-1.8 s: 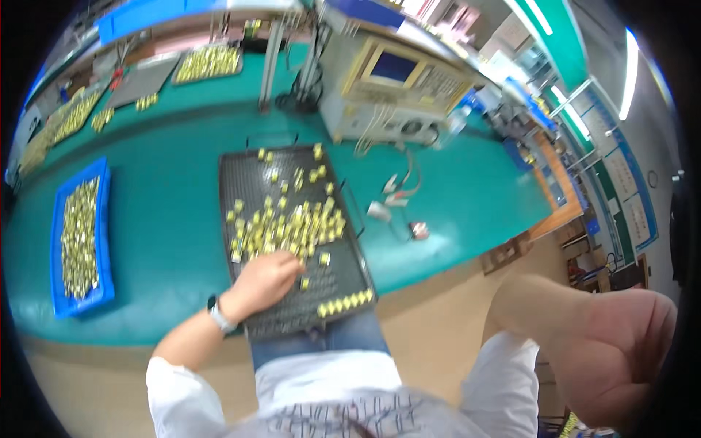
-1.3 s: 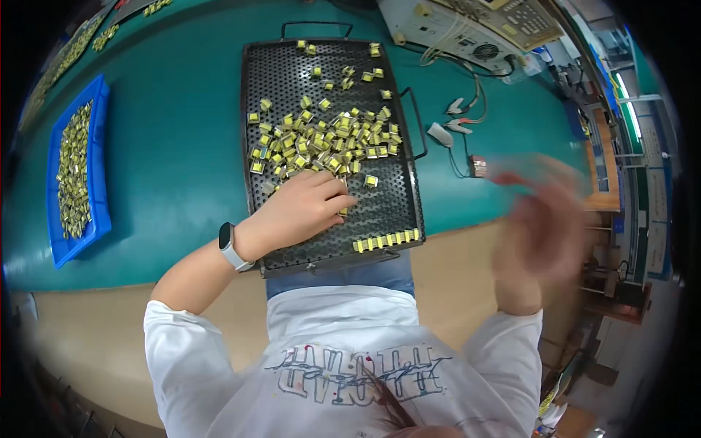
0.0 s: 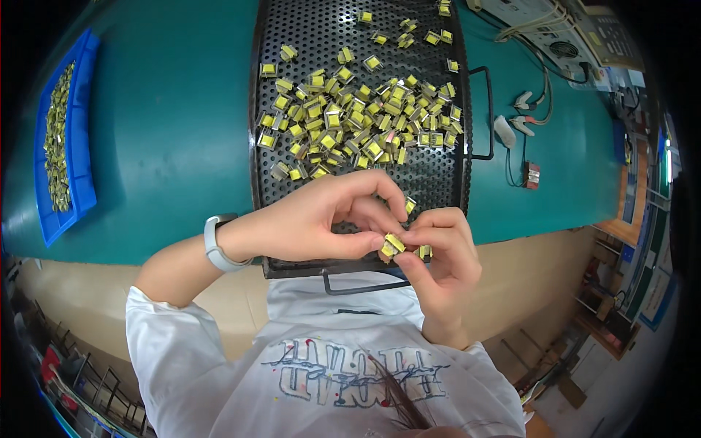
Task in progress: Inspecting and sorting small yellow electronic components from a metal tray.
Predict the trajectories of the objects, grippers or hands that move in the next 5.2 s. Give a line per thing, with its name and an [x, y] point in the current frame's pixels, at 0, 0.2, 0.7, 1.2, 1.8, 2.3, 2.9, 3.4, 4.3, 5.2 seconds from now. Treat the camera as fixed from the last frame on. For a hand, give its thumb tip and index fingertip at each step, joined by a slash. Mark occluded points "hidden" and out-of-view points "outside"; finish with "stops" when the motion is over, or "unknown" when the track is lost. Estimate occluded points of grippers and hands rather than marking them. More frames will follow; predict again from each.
small yellow transformer component: [391, 247] [389, 245] [388, 248] [384, 257] [387, 251] [393, 245] [390, 243] [383, 235] [370, 218] hidden
small yellow transformer component: [409, 205] [409, 205] [409, 205] [409, 205] [409, 205] [409, 205] [409, 205] [409, 205] [400, 231] [395, 241]
left hand: [377, 246]/[397, 215] [378, 247]/[395, 216] [377, 247]/[395, 218] [376, 258]/[396, 229] [376, 255]/[395, 227] [382, 254]/[395, 228] [381, 259]/[391, 230] [360, 227]/[376, 212] [385, 240]/[385, 217] [384, 260]/[382, 226]
right hand: [390, 256]/[403, 236] [392, 255]/[404, 237] [393, 258]/[396, 244] [392, 269]/[397, 255] [392, 261]/[400, 249] [396, 251]/[407, 232] [397, 247]/[406, 230] [412, 221]/[418, 192] [402, 243]/[395, 210] [402, 249]/[405, 222]

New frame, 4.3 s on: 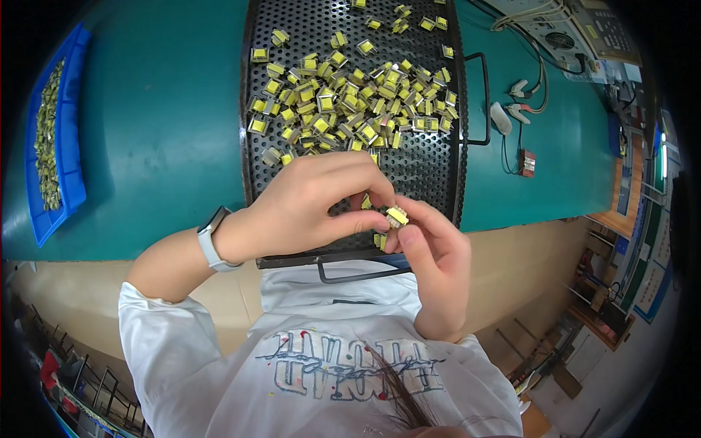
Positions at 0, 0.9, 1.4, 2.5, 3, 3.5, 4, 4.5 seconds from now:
small yellow transformer component: [396, 217] [392, 226] [389, 248] [414, 202] [374, 214] [367, 239] [359, 241] [351, 244]
left hand: [381, 226]/[381, 203] [381, 247]/[377, 212] [377, 265]/[381, 235] [358, 219]/[381, 199] [357, 221]/[356, 204] [353, 237]/[349, 226] [363, 243]/[350, 228] [349, 190]/[379, 166]
right hand: [399, 229]/[391, 196] [399, 235]/[401, 207] [388, 258]/[398, 234] [407, 218]/[418, 192] [381, 224]/[380, 201] [371, 234]/[373, 227] [389, 232]/[383, 213] [406, 172]/[405, 145]

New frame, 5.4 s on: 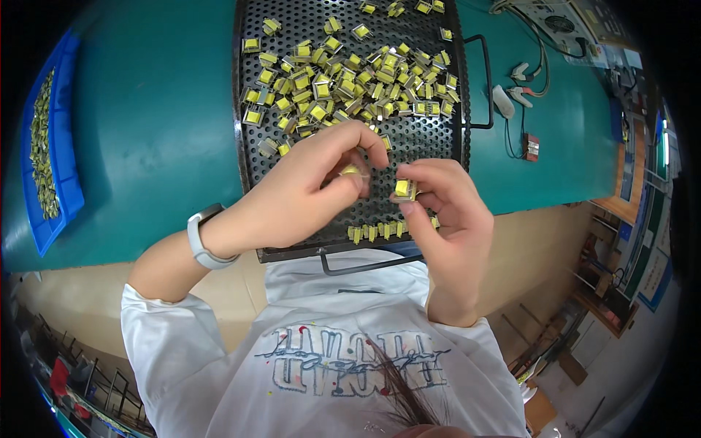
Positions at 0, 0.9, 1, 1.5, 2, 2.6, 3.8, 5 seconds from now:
small yellow transformer component: [404, 189] [382, 191] [383, 192] [395, 181] [398, 183] [395, 186] stops
left hand: [365, 183]/[377, 164] [368, 193]/[377, 182] [369, 193]/[380, 183] [357, 173]/[396, 146] [376, 197]/[386, 171] [380, 201]/[385, 173] [378, 209]/[381, 181] [376, 201]/[384, 180]
right hand: [404, 204]/[402, 170] [381, 201]/[387, 181] [383, 203]/[388, 182] [382, 197]/[395, 170] [394, 193]/[397, 166] [396, 196]/[392, 165] [397, 198]/[391, 172] [396, 195]/[389, 172]

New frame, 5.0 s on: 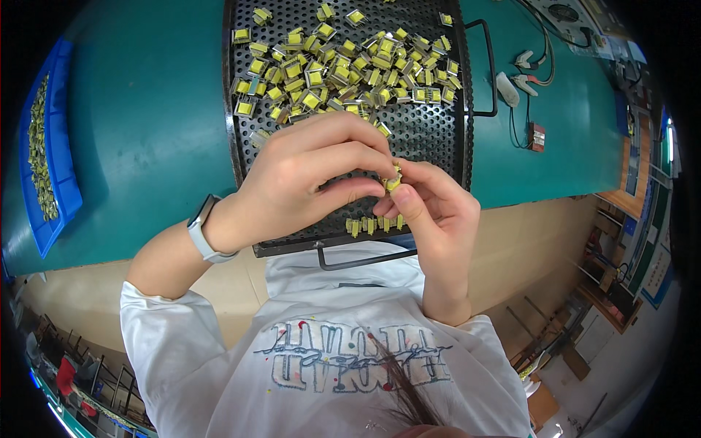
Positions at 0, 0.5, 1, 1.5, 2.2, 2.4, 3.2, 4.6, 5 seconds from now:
small yellow transformer component: [392, 180] [392, 181] [391, 181] [398, 183] [392, 188] [392, 188] [394, 184] [366, 170] [369, 177]
left hand: [373, 192]/[382, 170] [370, 195]/[372, 175] [370, 192]/[370, 173] [373, 186]/[379, 168] [374, 186]/[380, 172] [370, 186]/[378, 174] [377, 200]/[387, 169] [354, 178]/[368, 162] [358, 185]/[366, 168]
right hand: [395, 186]/[388, 162] [392, 186]/[387, 166] [395, 185]/[387, 165] [405, 189]/[401, 164] [396, 192]/[390, 170] [396, 192]/[390, 170] [397, 191]/[395, 169] [387, 417]/[391, 404] [390, 298]/[389, 276]

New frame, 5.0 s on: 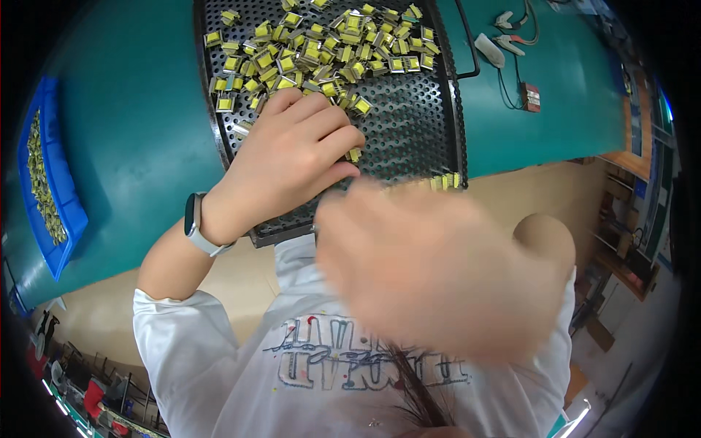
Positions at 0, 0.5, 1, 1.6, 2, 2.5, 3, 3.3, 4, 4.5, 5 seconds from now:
small yellow transformer component: [360, 105] [361, 105] [365, 148] [364, 158] [365, 157] [366, 161] [366, 169] [367, 169] [365, 166] [387, 141] [365, 151]
left hand: [345, 165]/[349, 146] [345, 150]/[340, 133] [357, 167]/[356, 135] [360, 179]/[350, 148] [362, 178]/[347, 152] [362, 180]/[348, 155] [364, 188]/[345, 162] [364, 190]/[345, 161] [363, 194]/[341, 164] [342, 141]/[342, 128] [339, 154]/[342, 144]
right hand: [387, 274]/[382, 250] [368, 120]/[364, 94] [377, 161]/[374, 135] [380, 156]/[375, 143] [384, 153]/[371, 142] [384, 154]/[370, 145] [385, 162]/[374, 151] [381, 165]/[371, 152] [371, 185]/[375, 170] [384, 158]/[395, 127] [378, 150]/[366, 134]

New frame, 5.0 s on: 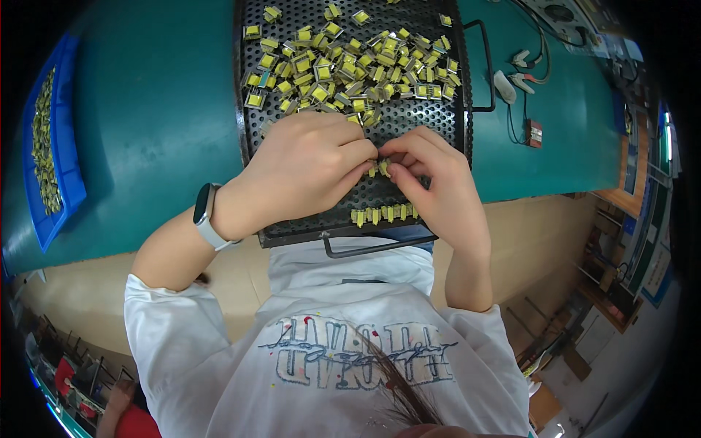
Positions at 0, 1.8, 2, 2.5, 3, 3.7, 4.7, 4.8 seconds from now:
small yellow transformer component: [384, 168] [331, 220] [330, 221] [336, 220] [343, 218] [336, 220] hidden hidden
left hand: [360, 167]/[365, 158] [365, 114]/[372, 107] [365, 113]/[373, 106] [358, 100]/[365, 93] [355, 100]/[362, 93] [355, 103]/[362, 96] [359, 211]/[395, 196] [361, 221]/[410, 193]
right hand: [395, 168]/[387, 152] [354, 216]/[339, 206] [339, 226]/[329, 216] [347, 225]/[341, 218] [372, 210]/[350, 208] [345, 220]/[336, 213] [444, 203]/[412, 192] [443, 208]/[414, 198]

